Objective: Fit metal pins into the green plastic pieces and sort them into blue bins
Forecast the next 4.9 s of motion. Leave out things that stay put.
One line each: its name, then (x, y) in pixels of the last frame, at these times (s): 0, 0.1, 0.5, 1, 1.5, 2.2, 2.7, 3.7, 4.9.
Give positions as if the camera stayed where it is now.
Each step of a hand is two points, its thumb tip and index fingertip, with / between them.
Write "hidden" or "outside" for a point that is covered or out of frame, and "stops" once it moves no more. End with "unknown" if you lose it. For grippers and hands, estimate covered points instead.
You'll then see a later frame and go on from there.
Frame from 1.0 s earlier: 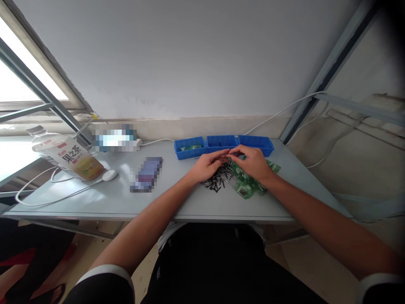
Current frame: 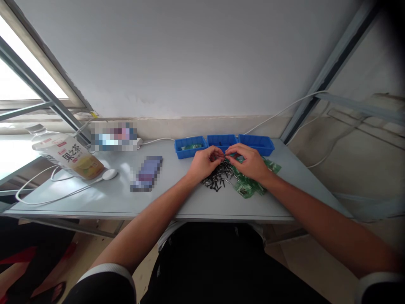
left hand: (222, 159)/(223, 156) (222, 159)/(222, 154) (225, 160)/(225, 148) (225, 156)/(229, 149) (224, 156)/(228, 151) (222, 160)/(222, 158) (223, 158)/(223, 150) (223, 156)/(227, 152) (225, 157)/(223, 150)
right hand: (229, 157)/(226, 157) (229, 157)/(227, 157) (229, 161)/(226, 153) (232, 153)/(229, 147) (228, 158)/(227, 155) (229, 158)/(225, 158) stops

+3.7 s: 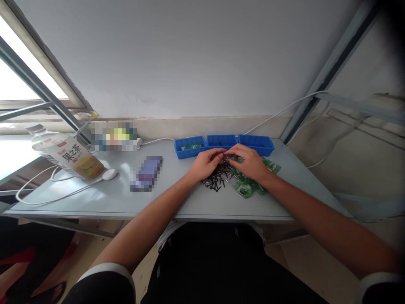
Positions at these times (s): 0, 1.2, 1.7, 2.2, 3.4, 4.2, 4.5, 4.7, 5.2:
left hand: (223, 156)/(227, 152) (225, 157)/(223, 150) (228, 160)/(229, 157) (226, 155)/(227, 150) (214, 161)/(223, 158) (219, 158)/(223, 152) (220, 159)/(224, 152) (223, 158)/(225, 150) (225, 158)/(224, 157)
right hand: (228, 159)/(224, 157) (226, 158)/(224, 158) (227, 159)/(224, 159) (227, 154)/(227, 154) (232, 148)/(231, 153) (224, 162)/(224, 158) (224, 163)/(226, 157) (224, 162)/(226, 154) (227, 156)/(228, 149)

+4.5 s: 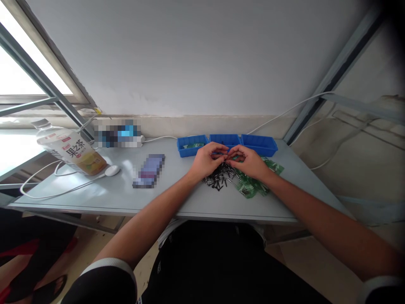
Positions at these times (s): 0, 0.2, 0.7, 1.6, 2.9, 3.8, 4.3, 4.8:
right hand: (227, 162)/(229, 156) (227, 161)/(229, 153) (230, 155)/(231, 149) (231, 155)/(229, 155) (229, 159)/(229, 153) (230, 157)/(228, 156) (230, 159)/(226, 157) (232, 154)/(230, 152)

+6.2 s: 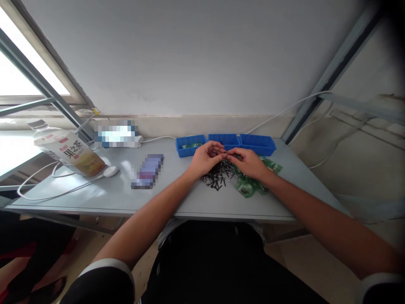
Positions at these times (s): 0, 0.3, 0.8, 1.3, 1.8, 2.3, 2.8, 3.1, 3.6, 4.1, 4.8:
small dark metal pin: (227, 155) (229, 148) hidden hidden hidden hidden hidden hidden hidden hidden hidden
small green translucent plastic bag: hidden (226, 159) (226, 159) (224, 159) (221, 155) (225, 150) (224, 153) (222, 155) (224, 151) (232, 149) (224, 149)
left hand: (226, 156)/(223, 149) (224, 159)/(224, 153) (222, 162)/(225, 157) (221, 164)/(225, 157) (215, 152)/(220, 149) (226, 155)/(223, 146) (227, 160)/(228, 146) (222, 159)/(228, 151) (224, 154)/(223, 156) (225, 155)/(226, 146) (224, 155)/(223, 144)
right hand: (227, 157)/(225, 157) (230, 146)/(229, 149) (230, 149)/(231, 154) (229, 153)/(229, 156) (229, 153)/(228, 150) (228, 154)/(230, 149) (228, 153)/(230, 147) (228, 152)/(228, 148) (228, 153)/(229, 152) (233, 148)/(236, 148) (228, 154)/(228, 146)

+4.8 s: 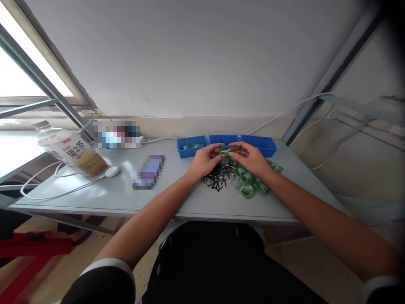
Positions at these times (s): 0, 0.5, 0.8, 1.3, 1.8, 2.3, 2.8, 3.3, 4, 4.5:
left hand: (225, 156)/(224, 146) (225, 156)/(226, 149) (227, 159)/(226, 152) (228, 159)/(226, 144) (231, 163)/(231, 151) (226, 155)/(225, 153) (227, 157)/(226, 146) (227, 160)/(227, 148) (227, 159)/(226, 146) (226, 156)/(224, 145)
right hand: (229, 155)/(229, 147) (234, 149)/(234, 149) (230, 153)/(228, 152) (227, 157)/(230, 157) (230, 153)/(232, 150) (232, 151)/(232, 145) (232, 150)/(233, 150) (231, 152)/(228, 149) (228, 157)/(229, 156) (229, 155)/(233, 154)

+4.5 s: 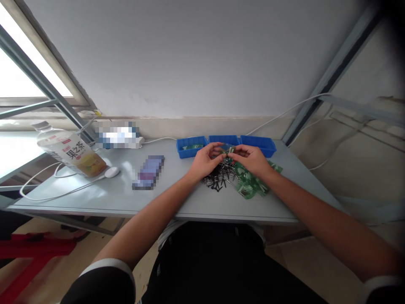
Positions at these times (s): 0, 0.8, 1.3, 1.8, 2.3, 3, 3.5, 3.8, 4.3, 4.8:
left hand: (226, 156)/(224, 145) (222, 153)/(220, 146) (224, 154)/(225, 147) (226, 156)/(224, 148) (224, 159)/(227, 153) (225, 155)/(222, 147) (227, 159)/(226, 145) (227, 158)/(225, 145) (228, 158)/(225, 147) (229, 159)/(223, 150)
right hand: (229, 156)/(233, 154) (233, 150)/(233, 145) (229, 154)/(231, 151) (231, 153)/(231, 151) (230, 153)/(234, 150) (232, 150)/(230, 150) (228, 157)/(230, 155) stops

